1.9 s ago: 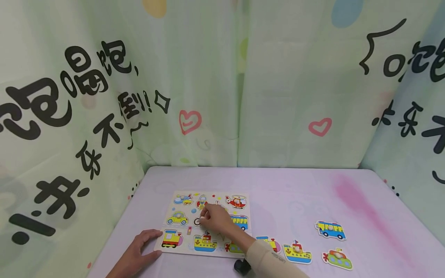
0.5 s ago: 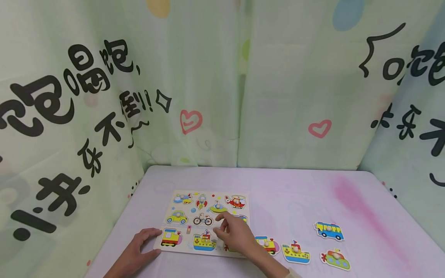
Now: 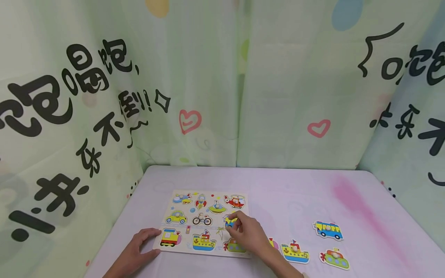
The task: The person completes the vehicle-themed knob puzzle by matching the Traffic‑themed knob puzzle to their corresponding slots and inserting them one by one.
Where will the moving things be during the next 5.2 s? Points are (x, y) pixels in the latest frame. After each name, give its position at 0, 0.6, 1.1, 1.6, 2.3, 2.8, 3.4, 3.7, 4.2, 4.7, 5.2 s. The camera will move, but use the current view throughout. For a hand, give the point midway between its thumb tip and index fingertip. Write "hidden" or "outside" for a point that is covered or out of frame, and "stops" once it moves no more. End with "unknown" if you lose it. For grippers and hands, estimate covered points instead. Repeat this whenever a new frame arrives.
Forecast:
blue bus puzzle piece: (327, 230) (327, 230) (327, 230) (327, 230) (327, 230) (327, 230) (326, 229) (325, 229) (325, 228) (326, 226) (309, 226)
right hand: (233, 222) (247, 220) (261, 217) (282, 217) (301, 220) (321, 218) (329, 224) (328, 225) (329, 225) (329, 222) (312, 223)

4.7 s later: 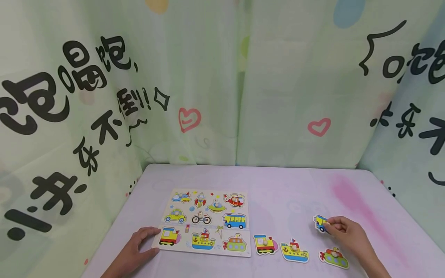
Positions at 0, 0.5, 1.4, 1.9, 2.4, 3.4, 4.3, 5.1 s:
blue bus puzzle piece: (325, 225) (309, 226) (279, 232) (264, 230) (253, 227) (239, 223) (235, 221) (235, 221)
right hand: (329, 221) (311, 222) (282, 227) (267, 226) (257, 224) (242, 220) (238, 219) (249, 228)

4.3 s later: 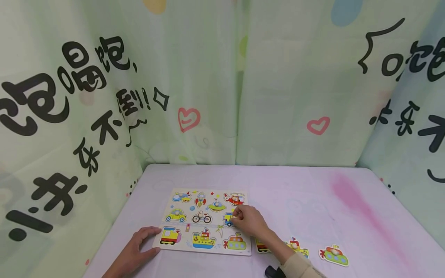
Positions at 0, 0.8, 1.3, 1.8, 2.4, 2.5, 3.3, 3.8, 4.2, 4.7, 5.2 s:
red and yellow train puzzle piece: (264, 246) (264, 246) (264, 246) (264, 246) (264, 244) (264, 244) (256, 245) (234, 247) (216, 248) (198, 246) (184, 241)
right hand: (238, 218) (249, 227) (258, 234) (263, 238) (267, 240) (267, 240) (258, 241) (237, 243) (219, 244) (202, 242) (189, 237)

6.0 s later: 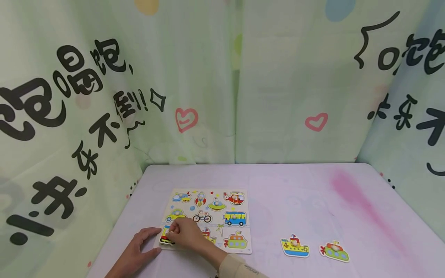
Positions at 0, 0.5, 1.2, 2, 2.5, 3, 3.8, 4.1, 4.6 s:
right hand: (176, 232) (176, 233) (176, 232) (190, 237) (199, 242) (209, 245) (234, 242) (243, 241) (259, 243)

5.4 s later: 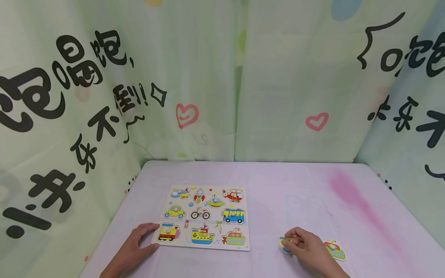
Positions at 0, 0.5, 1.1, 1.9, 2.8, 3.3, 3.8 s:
yellow and blue ship puzzle piece: (291, 245) (292, 245) (291, 245) (272, 246) (234, 245) (217, 242) (204, 237)
right hand: (287, 238) (293, 239) (293, 240) (273, 239) (238, 240) (222, 237) (209, 232)

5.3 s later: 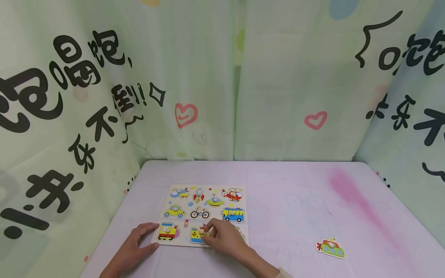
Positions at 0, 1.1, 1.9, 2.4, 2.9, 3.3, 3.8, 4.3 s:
green submarine puzzle piece: (330, 248) (330, 248) (330, 248) (330, 248) (330, 248) (328, 248) (328, 248) (321, 245)
right hand: (210, 233) (253, 228) (283, 235) (300, 237) (318, 239) (324, 240) (329, 240) (321, 238)

